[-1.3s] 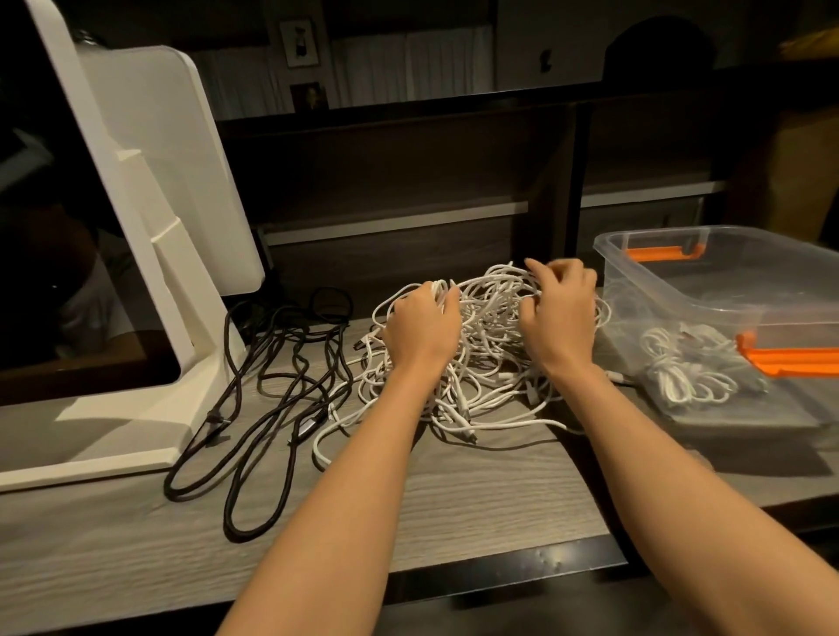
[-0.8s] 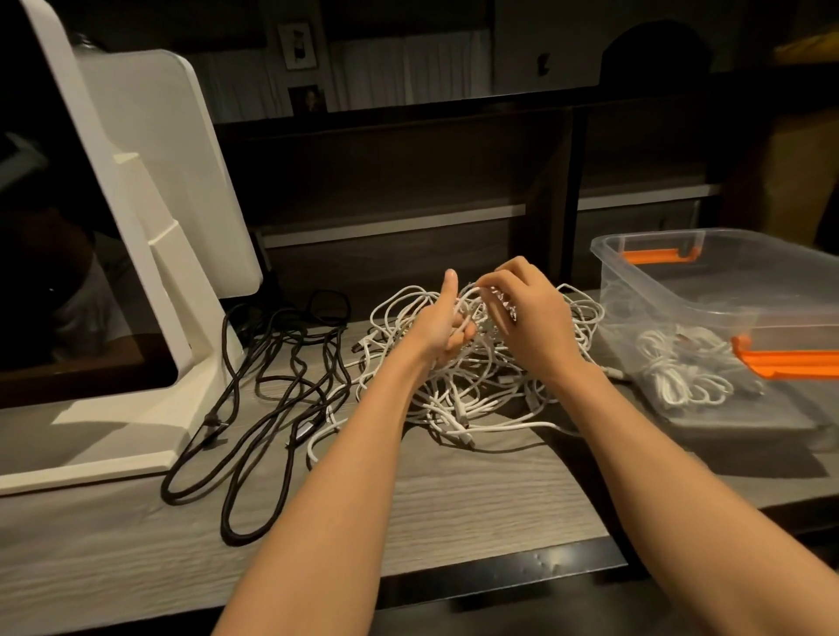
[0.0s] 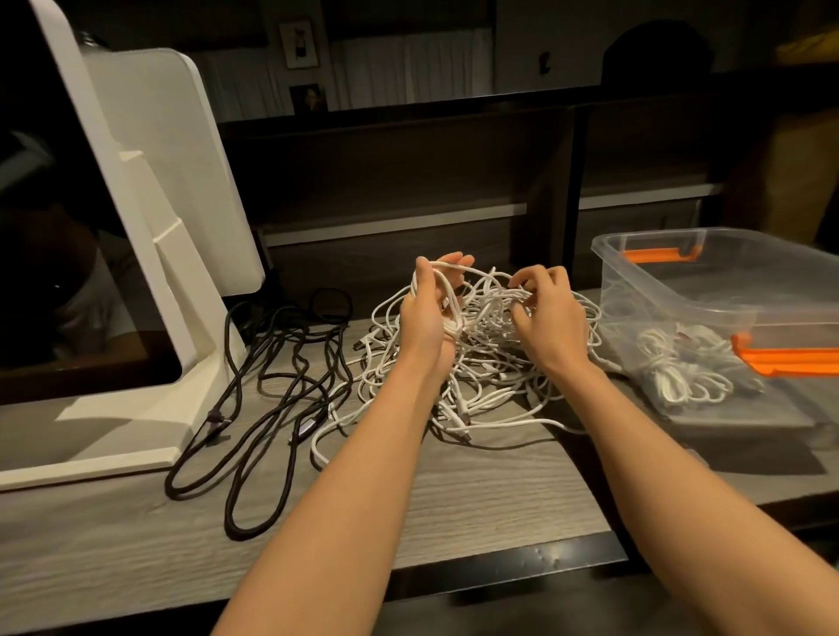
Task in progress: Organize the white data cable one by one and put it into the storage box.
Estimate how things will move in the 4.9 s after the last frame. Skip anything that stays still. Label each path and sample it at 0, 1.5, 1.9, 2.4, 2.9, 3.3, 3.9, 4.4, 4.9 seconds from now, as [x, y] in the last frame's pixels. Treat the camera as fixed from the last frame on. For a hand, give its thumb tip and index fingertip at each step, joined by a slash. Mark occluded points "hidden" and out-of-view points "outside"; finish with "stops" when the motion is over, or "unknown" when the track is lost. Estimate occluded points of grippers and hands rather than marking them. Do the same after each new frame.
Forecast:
white data cable: [450, 296] [439, 320] [439, 327] [488, 311] [452, 282] [441, 325] [460, 321] [459, 309] [445, 290]
left hand: [422, 261]/[465, 260] [423, 281]/[440, 308] [413, 273]/[449, 317] [503, 281]/[515, 329] [457, 260]/[488, 267] [430, 278]/[449, 300] [446, 264]/[470, 327] [474, 286]/[458, 317] [460, 274]/[459, 311]
right hand: [509, 298]/[512, 283] [478, 324]/[459, 331] [468, 305]/[474, 291] [490, 291]/[499, 288] [489, 304]/[476, 281] [472, 303]/[477, 299] [471, 297]/[477, 275] [477, 315]/[471, 308] [476, 303]/[476, 296]

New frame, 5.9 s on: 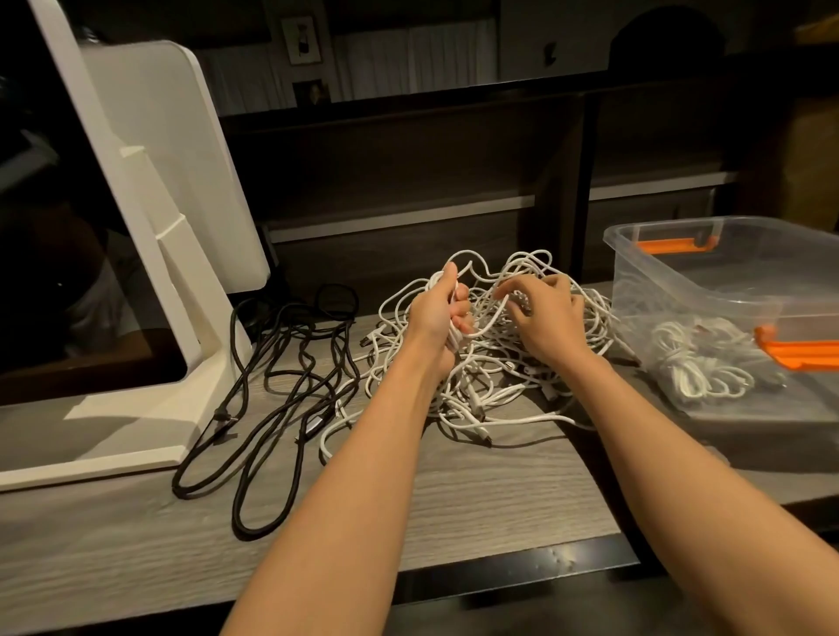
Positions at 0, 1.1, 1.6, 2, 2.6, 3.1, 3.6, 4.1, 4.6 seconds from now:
white data cable: [454, 317] [442, 285] [453, 320] [463, 307] [452, 288] [446, 300] [455, 293] [423, 284] [396, 284]
left hand: [448, 265]/[460, 296] [444, 257]/[470, 261] [443, 270]/[458, 294] [458, 258]/[480, 308] [471, 273]/[488, 300] [438, 253]/[465, 273] [479, 265]/[479, 317] [451, 271]/[463, 281] [414, 265]/[428, 279]
right hand: [504, 297]/[494, 291] [519, 308]/[502, 280] [510, 295]/[513, 266] [494, 286]/[499, 283] [510, 288]/[509, 278] [506, 295]/[505, 277] [489, 290]/[501, 285] [496, 290]/[504, 253] [488, 295]/[501, 298]

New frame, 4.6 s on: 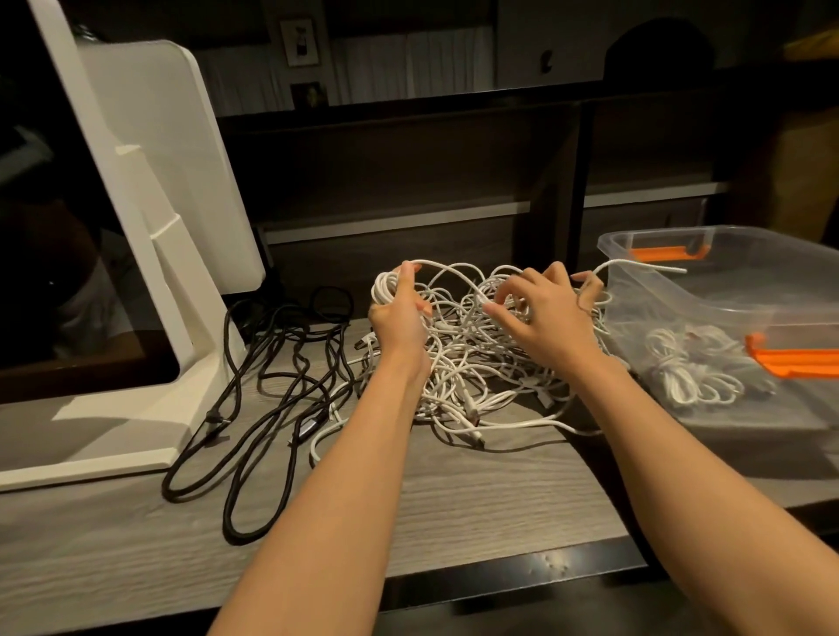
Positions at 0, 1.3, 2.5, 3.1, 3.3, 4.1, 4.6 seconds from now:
white data cable: [392, 287] [407, 289] [463, 313] [478, 333] [471, 321] [463, 330] [485, 347]
left hand: [410, 269]/[424, 283] [421, 270]/[439, 287] [445, 258]/[479, 320] [454, 268]/[507, 340] [437, 267]/[486, 321] [452, 289]/[443, 307] [467, 295]/[483, 307]
right hand: [483, 300]/[496, 303] [509, 288]/[499, 273] [478, 287]/[484, 317] [477, 310]/[480, 322] [472, 334]/[463, 337] [465, 329]/[460, 323] [470, 308]/[487, 315]

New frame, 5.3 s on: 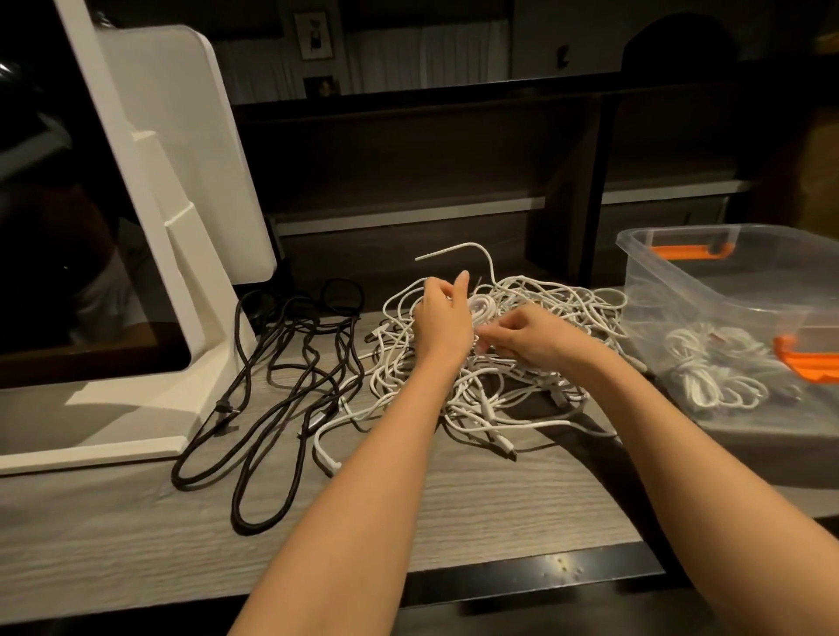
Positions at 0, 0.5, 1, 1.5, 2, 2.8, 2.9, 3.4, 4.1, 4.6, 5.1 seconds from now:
white data cable: [480, 317] [483, 325] [472, 330] [473, 338] [487, 313] [505, 314] [503, 310] [505, 312] [521, 302] [544, 267] [678, 223]
left hand: [462, 269]/[461, 293] [472, 280]/[476, 328] [472, 282]/[486, 314] [493, 296]/[498, 316] [496, 295]/[491, 307] [511, 320]/[520, 287] [508, 315]/[512, 288] [517, 310]/[507, 296] [521, 319]/[519, 290] [547, 286]/[543, 260] [721, 230]/[680, 211]
right hand: [472, 325]/[478, 355] [475, 326]/[483, 352] [472, 329]/[481, 342] [473, 333]/[505, 360] [487, 314]/[487, 343] [514, 312]/[496, 303] [513, 307]/[493, 301] [508, 290]/[496, 295] [530, 282]/[515, 288] [550, 262]/[566, 251] [707, 195]/[692, 204]

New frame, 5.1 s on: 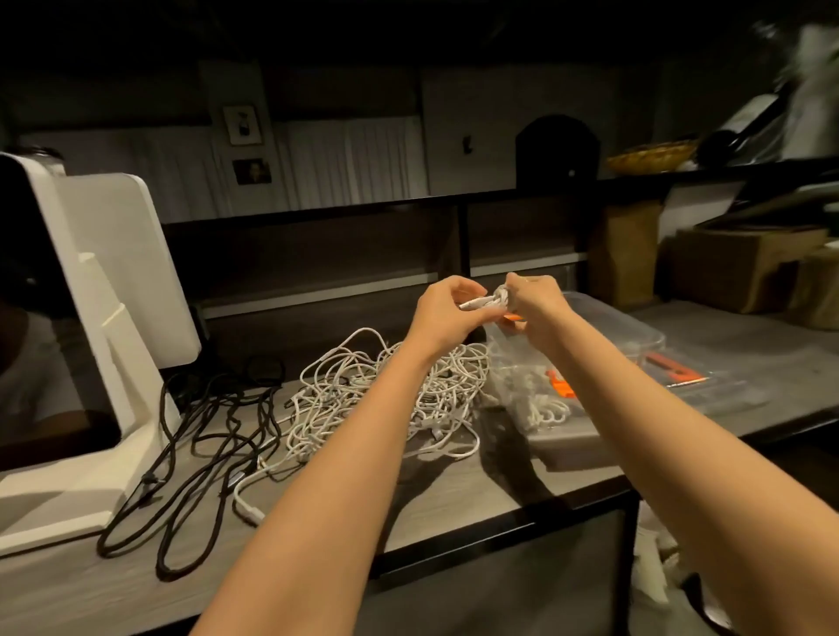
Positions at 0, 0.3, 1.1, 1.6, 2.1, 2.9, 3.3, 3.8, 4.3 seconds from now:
white data cable: [489, 300] [543, 321] hidden hidden hidden hidden hidden hidden hidden
white data cable: hidden hidden hidden hidden [426, 374] [382, 350] [376, 350] [399, 363] [404, 373]
left hand: [504, 306]/[486, 293] [515, 294]/[513, 307] [432, 317]/[446, 327] [429, 363]/[433, 367] [419, 379]/[425, 385] [351, 359]/[368, 363] [353, 358]/[359, 367] [396, 365]/[394, 388] [408, 386]/[398, 401]
right hand: [505, 281]/[501, 286] [534, 309]/[534, 299] [461, 305]/[455, 315] [455, 350]/[454, 360] [433, 372]/[430, 368] [397, 338]/[389, 328] [395, 336]/[397, 334] [404, 346]/[409, 355] [416, 342]/[417, 352]

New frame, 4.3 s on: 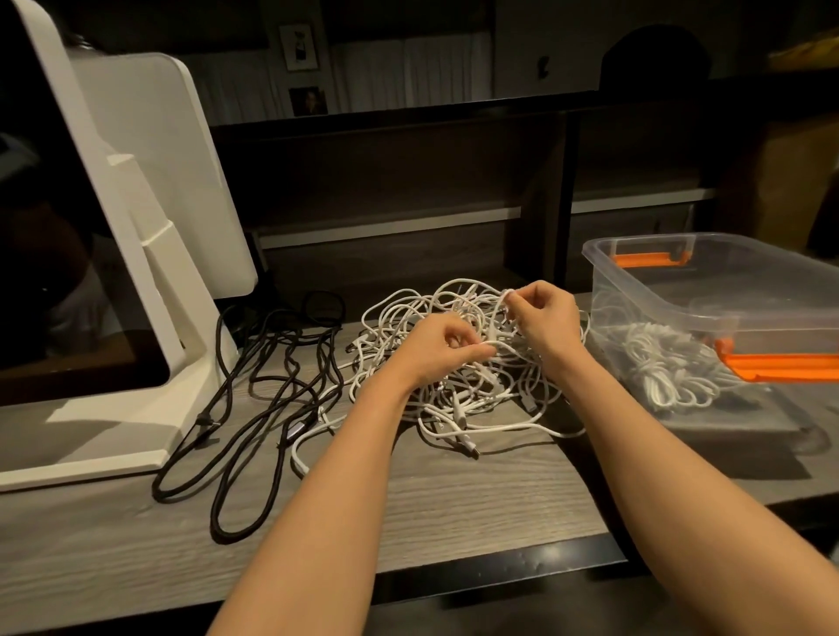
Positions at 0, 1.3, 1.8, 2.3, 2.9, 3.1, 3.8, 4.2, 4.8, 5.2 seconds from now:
white data cable: [490, 325] [428, 302] [457, 309] [468, 294] [431, 322] [432, 330] [453, 299] [432, 303] [438, 332] [457, 316]
left hand: [496, 342]/[481, 358] [394, 264]/[435, 273] [440, 275]/[466, 318] [469, 280]/[462, 325] [403, 275]/[429, 294] [402, 274]/[432, 302] [464, 282]/[462, 321] [421, 272]/[461, 275] [436, 282]/[445, 306] [443, 275]/[458, 331]
right hand: [506, 289]/[506, 301] [481, 311]/[479, 300] [460, 299]/[461, 303] [474, 295]/[471, 280] [491, 316]/[494, 315] [492, 294]/[491, 293] [470, 299]/[469, 283] [469, 335]/[466, 327] [491, 309]/[490, 305] [461, 298]/[478, 296]

